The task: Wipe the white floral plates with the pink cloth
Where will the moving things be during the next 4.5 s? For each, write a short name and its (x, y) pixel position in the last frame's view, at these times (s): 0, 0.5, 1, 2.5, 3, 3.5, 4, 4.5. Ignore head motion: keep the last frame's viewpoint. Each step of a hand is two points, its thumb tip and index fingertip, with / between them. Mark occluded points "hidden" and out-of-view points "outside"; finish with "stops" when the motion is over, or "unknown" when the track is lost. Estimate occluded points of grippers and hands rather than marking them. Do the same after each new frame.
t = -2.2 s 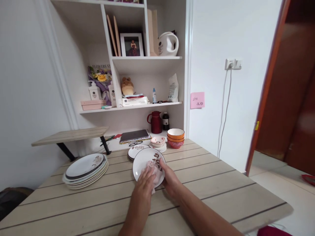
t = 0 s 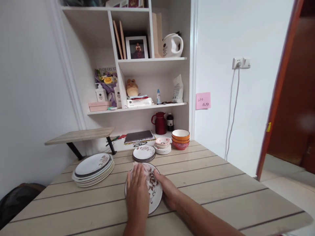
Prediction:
white floral plate: (145, 188) (155, 170) (145, 180) (152, 172) (151, 172) (145, 181) (151, 171) (163, 166)
pink cloth: (141, 172) (152, 174) (150, 172) (145, 174) (160, 176) (148, 175) (133, 173) (138, 183)
left hand: (143, 180)/(144, 166) (153, 185)/(157, 173) (153, 182)/(158, 169) (147, 180)/(147, 169) (162, 190)/(169, 176) (152, 181)/(147, 165) (134, 177)/(127, 170) (137, 184)/(135, 177)
right hand: (154, 169)/(143, 175) (167, 161)/(156, 164) (158, 166)/(147, 171) (163, 163)/(153, 165) (164, 162)/(153, 170) (156, 169)/(146, 169) (163, 163)/(157, 165) (170, 161)/(168, 160)

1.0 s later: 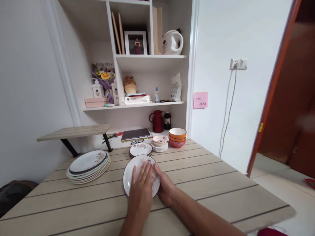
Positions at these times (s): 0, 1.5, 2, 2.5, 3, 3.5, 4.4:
white floral plate: (141, 177) (148, 169) (148, 169) (142, 178) (148, 168) (160, 163) (146, 152)
pink cloth: (147, 168) (141, 170) (156, 173) (145, 171) (130, 170) (134, 179) (143, 181)
left hand: (149, 179)/(154, 166) (143, 177)/(143, 165) (158, 186)/(165, 173) (148, 177)/(143, 162) (131, 173)/(123, 167) (133, 181)/(131, 173) (140, 185)/(140, 175)
right hand: (155, 163)/(144, 167) (159, 160)/(150, 162) (160, 159)/(149, 166) (152, 166)/(142, 166) (160, 160)/(153, 162) (166, 158)/(165, 157) (151, 148)/(153, 151)

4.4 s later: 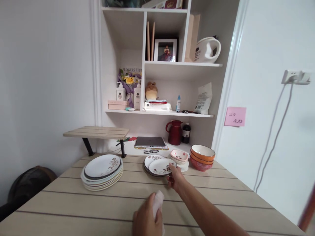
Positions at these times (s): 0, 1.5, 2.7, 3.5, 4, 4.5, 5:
white floral plate: (162, 167) (157, 162) stops
white floral plate: (102, 166) (102, 166) (102, 166) (103, 169) (108, 173) (163, 183) (179, 198)
pink cloth: (158, 205) hidden hidden hidden hidden (172, 215) (148, 203)
right hand: (170, 164)/(171, 168) (163, 181)/(163, 183) (118, 181)/(110, 173) (110, 177)/(106, 175) (118, 174)/(117, 173) (178, 193)/(175, 188) (190, 215)/(185, 217)

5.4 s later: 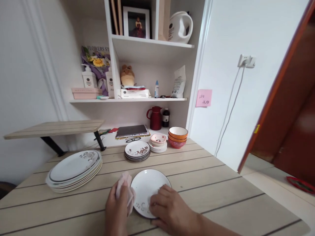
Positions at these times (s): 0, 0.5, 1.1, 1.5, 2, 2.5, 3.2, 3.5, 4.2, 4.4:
white floral plate: (151, 193) (152, 195) (147, 190) (149, 179) (149, 179) (148, 181) (152, 174) (150, 179) stops
pink cloth: (125, 188) (130, 191) (126, 186) (123, 179) (158, 178) (156, 176) (159, 175) (142, 162) (142, 165) (141, 169)
left hand: (128, 182)/(124, 178) (131, 183)/(128, 179) (125, 184)/(123, 178) (124, 175)/(116, 168) (153, 187)/(162, 173) (149, 182)/(159, 175) (154, 186)/(161, 179) (141, 173)/(145, 165) (142, 173)/(145, 167) (141, 174)/(141, 172)
right hand: (151, 229)/(151, 216) (161, 173)/(166, 178) (154, 180)/(151, 168) (158, 170)/(155, 168) (160, 165)/(154, 166) (161, 164)/(153, 166) (163, 165)/(155, 166) (160, 166)/(154, 165) stops

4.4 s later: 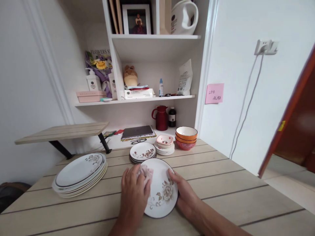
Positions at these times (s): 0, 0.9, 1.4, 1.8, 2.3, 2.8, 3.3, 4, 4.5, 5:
white floral plate: (157, 187) (155, 178) (147, 169) (154, 172) (164, 177) (165, 202) (148, 172) (160, 193) (159, 204) (152, 177)
pink cloth: (146, 174) (140, 184) (140, 182) (145, 184) (151, 188) (143, 199) (137, 184) (140, 186) (140, 194) (139, 187)
left hand: (147, 180)/(146, 177) (145, 178)/(143, 173) (144, 177)/(137, 171) (150, 177)/(144, 171) (153, 185)/(148, 171) (151, 192)/(151, 181) (141, 177)/(136, 171) (144, 180)/(140, 171) (148, 188)/(148, 182) (141, 179)/(136, 173)
right hand: (167, 171)/(161, 169) (176, 161)/(163, 158) (160, 173)/(159, 161) (165, 167)/(165, 157) (175, 166)/(171, 156) (168, 184)/(161, 171) (161, 180)/(160, 161) (165, 178)/(160, 166) (165, 174)/(157, 174) (164, 174)/(163, 158)

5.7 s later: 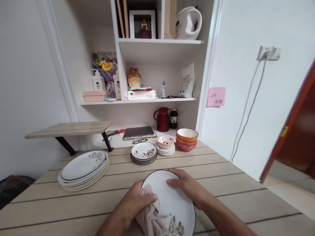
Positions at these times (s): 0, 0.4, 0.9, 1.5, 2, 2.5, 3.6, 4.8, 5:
white floral plate: (166, 203) (149, 176) (152, 181) (156, 176) (151, 190) (152, 185) (156, 179) (152, 184) (155, 183)
pink cloth: (152, 213) (145, 187) (151, 190) (158, 184) (154, 183) (151, 179) (150, 177) (148, 179) (146, 174)
left hand: (158, 196)/(158, 183) (145, 175)/(142, 170) (144, 173)/(143, 171) (169, 207)/(160, 178) (150, 188)/(163, 179) (150, 182)/(152, 171) (157, 190)/(163, 178) (153, 185)/(157, 169) (152, 182)/(155, 168)
right hand: (169, 183)/(161, 173) (165, 171)/(159, 162) (164, 175)/(155, 176) (166, 173)/(162, 171) (161, 175)/(155, 174) (165, 172)/(156, 172) (170, 169)/(161, 170) (164, 171)/(159, 169) (167, 171)/(161, 170)

